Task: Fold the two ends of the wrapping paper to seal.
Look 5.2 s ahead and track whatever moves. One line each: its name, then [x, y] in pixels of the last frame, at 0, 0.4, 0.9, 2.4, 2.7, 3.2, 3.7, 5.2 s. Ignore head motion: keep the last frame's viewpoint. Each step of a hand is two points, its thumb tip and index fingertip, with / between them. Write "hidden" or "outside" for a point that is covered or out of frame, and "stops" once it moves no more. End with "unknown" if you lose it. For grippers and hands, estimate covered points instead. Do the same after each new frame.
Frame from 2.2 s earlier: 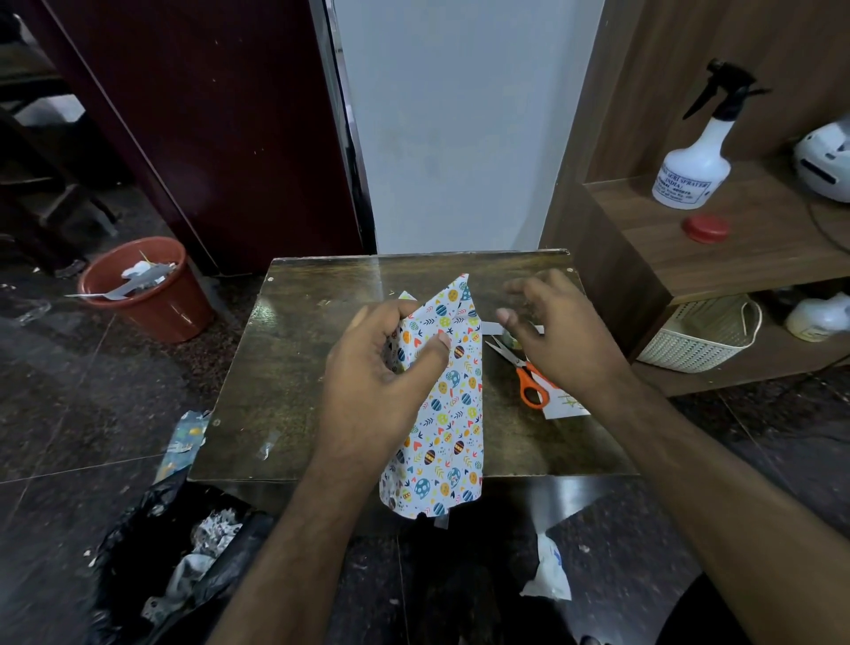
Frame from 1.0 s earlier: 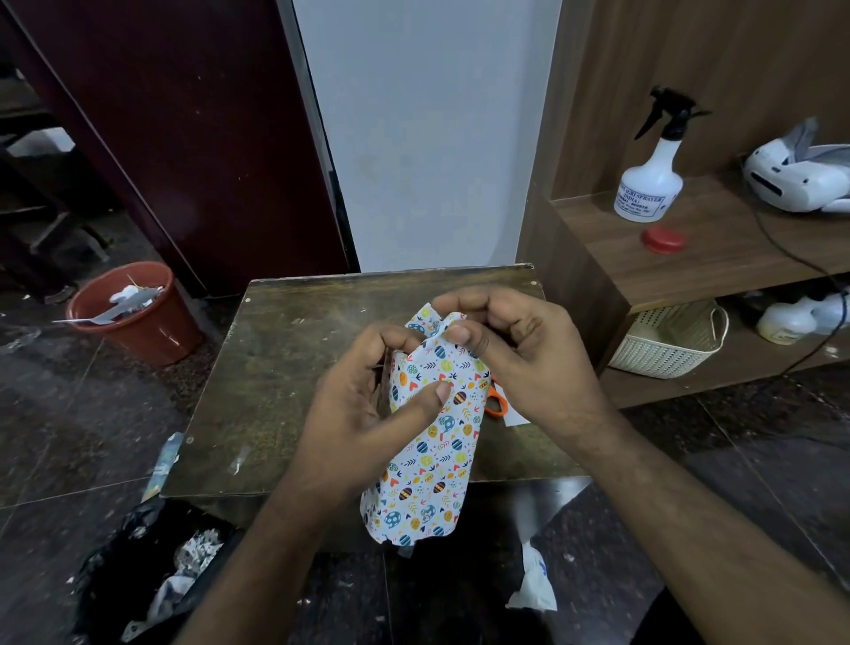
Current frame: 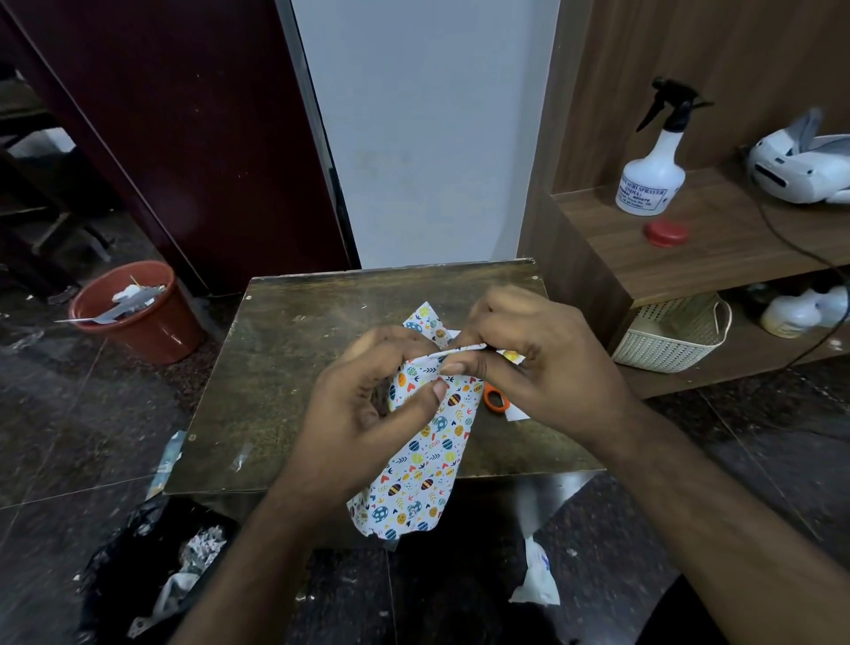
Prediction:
box wrapped in colorful patterned paper: [420, 428] [429, 430] [430, 421] [432, 420] [420, 417] [403, 390] [409, 391] [411, 370]
left hand: [441, 387]/[451, 362] [452, 391]/[442, 360] [456, 396]/[449, 375] [459, 399]/[448, 366] [442, 385]/[429, 362] [426, 374]/[414, 357] [436, 382]/[375, 316] [428, 364]/[354, 291]
right hand: [445, 350]/[459, 351] [447, 335]/[464, 364] [440, 352]/[460, 361] [438, 342]/[445, 339] [459, 332]/[436, 336] [420, 386]/[410, 307] [422, 395]/[394, 324] [412, 368]/[438, 327]

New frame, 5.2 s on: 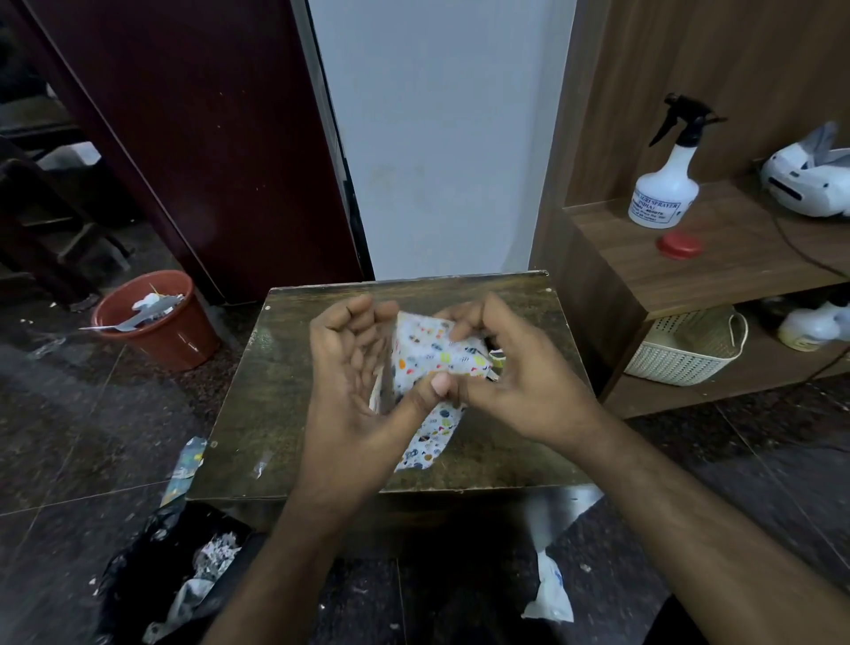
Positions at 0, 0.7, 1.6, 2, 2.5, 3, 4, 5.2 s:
box wrapped in colorful patterned paper: [432, 382] [405, 331] [415, 323] [421, 326] [417, 366] [430, 393] [432, 398] [434, 407]
left hand: [449, 375]/[377, 304] [373, 323]/[431, 345] [415, 392]/[422, 381] [436, 421]/[416, 370] [435, 453]/[409, 402] [418, 467]/[405, 409] [387, 355]/[412, 341] [415, 364]/[416, 355]
right hand: [433, 379]/[457, 339] [423, 365]/[443, 367] [411, 405]/[433, 287] [439, 392]/[415, 305] [442, 433]/[447, 317] [445, 427]/[490, 290] [449, 345]/[425, 345] [430, 359]/[428, 359]

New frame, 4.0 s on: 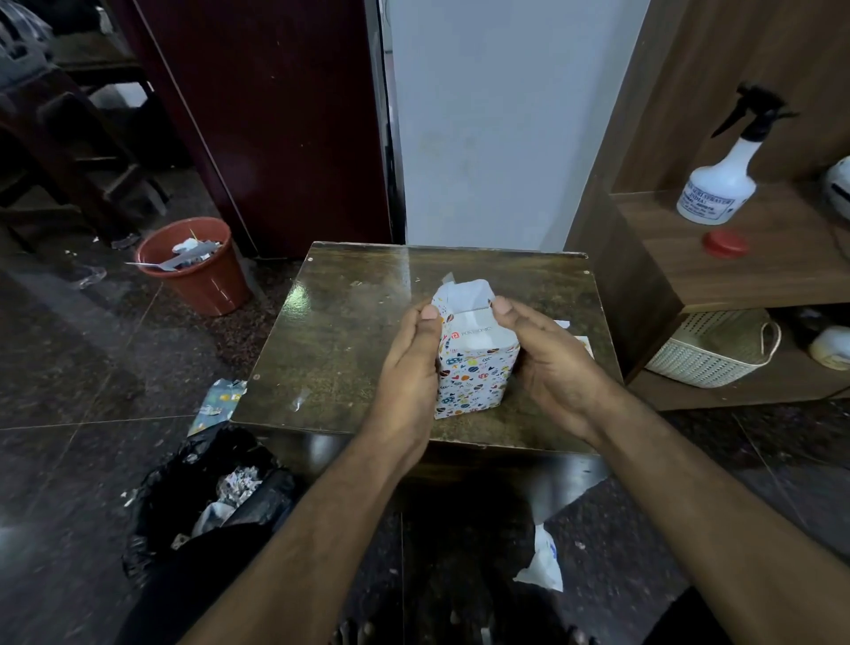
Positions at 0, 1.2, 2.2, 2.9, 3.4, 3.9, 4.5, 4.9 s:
box wrapped in colorful patterned paper: [470, 355] [474, 362] [471, 364] [474, 370] stops
left hand: [434, 308]/[457, 300] [460, 320]/[461, 311] [458, 320]/[466, 320] [466, 334]/[469, 320] [461, 343]/[465, 322] [459, 334]/[463, 321] [476, 393]/[467, 355] [475, 358]/[468, 354]
right hand: [493, 306]/[467, 306] [475, 317]/[473, 316] [477, 327]/[477, 293] [478, 332]/[481, 317] [470, 344]/[486, 331] [497, 315]/[478, 322] [497, 374]/[480, 340] [494, 348]/[483, 343]

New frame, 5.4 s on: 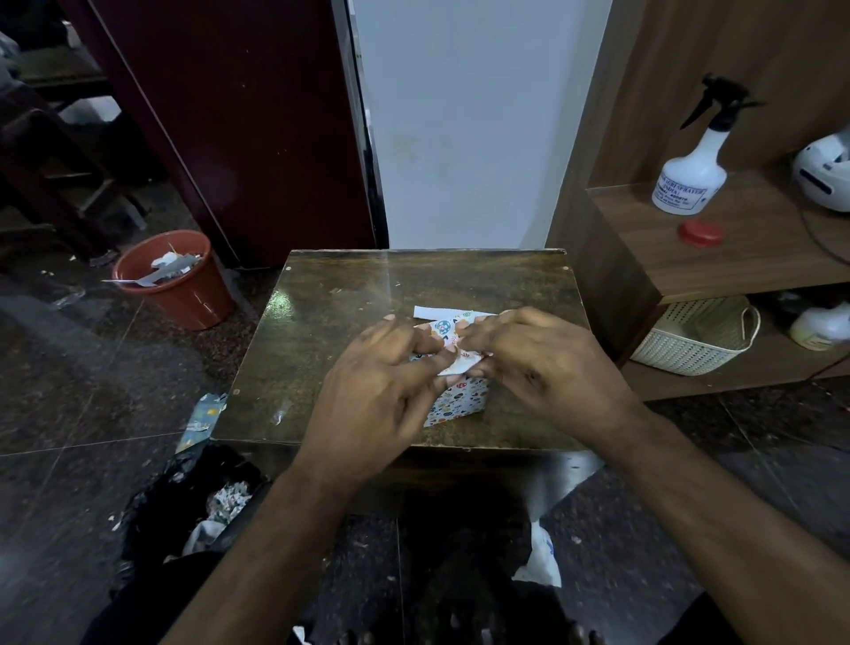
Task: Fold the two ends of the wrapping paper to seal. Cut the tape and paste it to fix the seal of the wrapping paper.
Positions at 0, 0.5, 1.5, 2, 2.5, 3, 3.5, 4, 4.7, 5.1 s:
box wrapped in colorful patterned paper: [453, 374] [452, 376] [448, 372] [447, 369] [426, 355] [414, 355] [413, 355] [427, 341] [411, 351] [411, 351]
left hand: [441, 372]/[446, 351] [447, 349]/[444, 361] [438, 344]/[420, 304] [441, 341]/[446, 348] [413, 328]/[424, 327] [399, 326]/[405, 325] [396, 319]/[374, 293] [455, 319]/[448, 296] [552, 368]/[558, 366] [546, 389]/[523, 342]
right hand: [475, 357]/[468, 342] [469, 338]/[470, 340] [466, 335]/[475, 297] [463, 327]/[458, 297] [434, 322]/[423, 305] [415, 312]/[406, 307] [453, 281]/[426, 298] [517, 299]/[490, 331] [528, 344]/[513, 325] [523, 343]/[511, 326]

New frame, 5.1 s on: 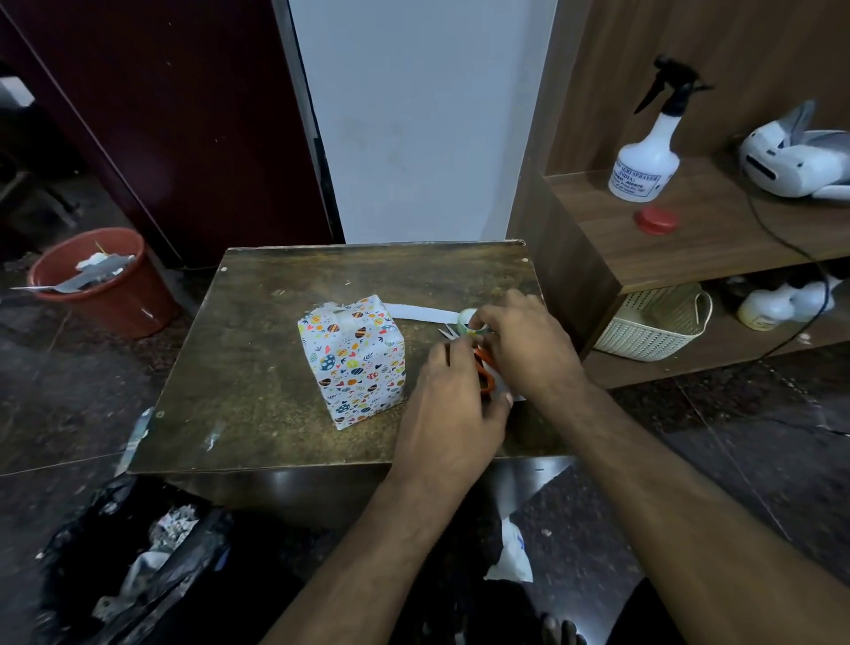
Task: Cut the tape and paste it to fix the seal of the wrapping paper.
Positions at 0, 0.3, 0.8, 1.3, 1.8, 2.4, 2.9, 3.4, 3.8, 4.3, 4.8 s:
small roll of clear tape: [470, 322] [480, 322] [482, 335] [476, 339] [484, 346] [488, 363] [494, 354] hidden hidden hidden [504, 347]
left hand: [505, 392]/[480, 343] [506, 367]/[446, 311] [519, 361]/[467, 287] [493, 359]/[456, 268] [495, 365]/[466, 272] [530, 365]/[492, 372] [529, 350]/[491, 303] [514, 328]/[511, 303] [510, 328]/[518, 313] [527, 346]/[524, 316] [523, 360]/[505, 301]
right hand: [483, 342]/[469, 324] [493, 329]/[484, 325] [502, 320]/[485, 338] [491, 323]/[481, 333] [499, 319]/[488, 330] [496, 320]/[497, 333] [503, 296]/[502, 309] [523, 288]/[512, 301] [519, 286]/[513, 298] [523, 285]/[518, 295] [514, 325]/[507, 319]

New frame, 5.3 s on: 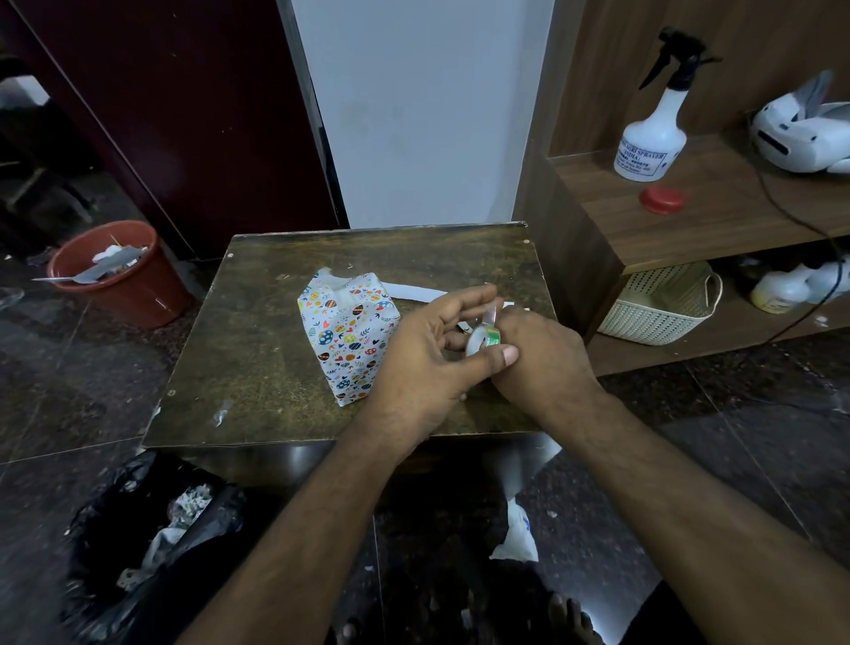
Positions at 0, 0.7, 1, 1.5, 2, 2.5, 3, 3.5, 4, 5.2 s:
small roll of clear tape: [483, 342] [462, 362] [466, 362] [466, 353] [447, 348] [443, 350] [445, 354] [444, 348] [456, 344] [466, 345]
orange-handled scissors: hidden [481, 349] [483, 314] [510, 312] [497, 360] [504, 360] [505, 359] [500, 362] [484, 333] [494, 356]
left hand: [507, 354]/[492, 293] [491, 368]/[471, 310] [506, 368]/[483, 301] [496, 359]/[473, 294] [475, 358]/[456, 284] [466, 362]/[458, 291] [468, 371]/[466, 301] [467, 367]/[458, 295] [482, 363]/[465, 291] [493, 359]/[472, 287]
right hand: [473, 339]/[474, 321] [481, 362]/[487, 334] [481, 332]/[491, 316] [500, 334]/[498, 310] [501, 392]/[483, 354] [515, 391]/[490, 355] [519, 381]/[493, 354] [504, 397]/[490, 361] [480, 354]/[487, 316] [475, 309]/[468, 320]

